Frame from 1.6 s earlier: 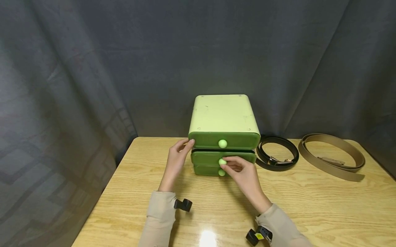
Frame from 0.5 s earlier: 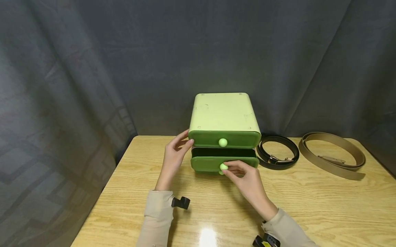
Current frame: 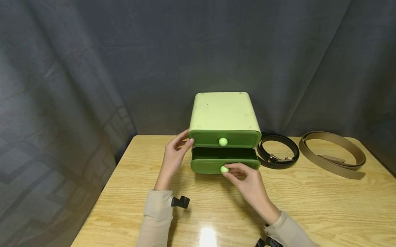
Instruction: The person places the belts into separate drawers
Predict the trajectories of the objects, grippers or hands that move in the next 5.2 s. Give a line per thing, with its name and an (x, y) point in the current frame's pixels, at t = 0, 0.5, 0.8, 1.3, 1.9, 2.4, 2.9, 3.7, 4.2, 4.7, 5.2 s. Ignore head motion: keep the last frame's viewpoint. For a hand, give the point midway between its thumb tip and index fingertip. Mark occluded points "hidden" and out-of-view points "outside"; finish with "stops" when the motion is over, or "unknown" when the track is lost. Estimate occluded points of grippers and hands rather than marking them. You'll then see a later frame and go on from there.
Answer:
green drawer with round knob: (225, 161) (225, 163) (225, 163) (225, 165) (224, 167) (224, 168) (224, 170) (224, 172) stops
right hand: (226, 172) (227, 174) (226, 175) (227, 179) (225, 185) (225, 187) (225, 190) (225, 198) (225, 201) (226, 200) (229, 201)

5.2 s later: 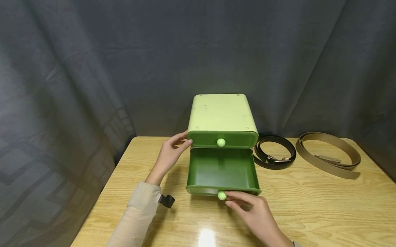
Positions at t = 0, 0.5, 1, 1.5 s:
right hand: (227, 201) (223, 201) (224, 204) (236, 208)

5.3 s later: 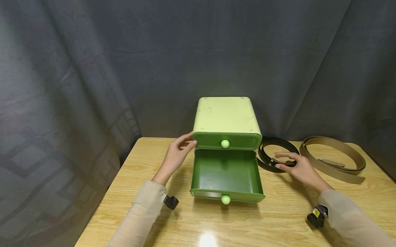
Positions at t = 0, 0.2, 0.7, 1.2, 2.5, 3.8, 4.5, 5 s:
coiled black belt: (278, 154) (278, 154) (278, 154) (278, 155) (277, 156) (278, 160) (279, 165) (280, 167)

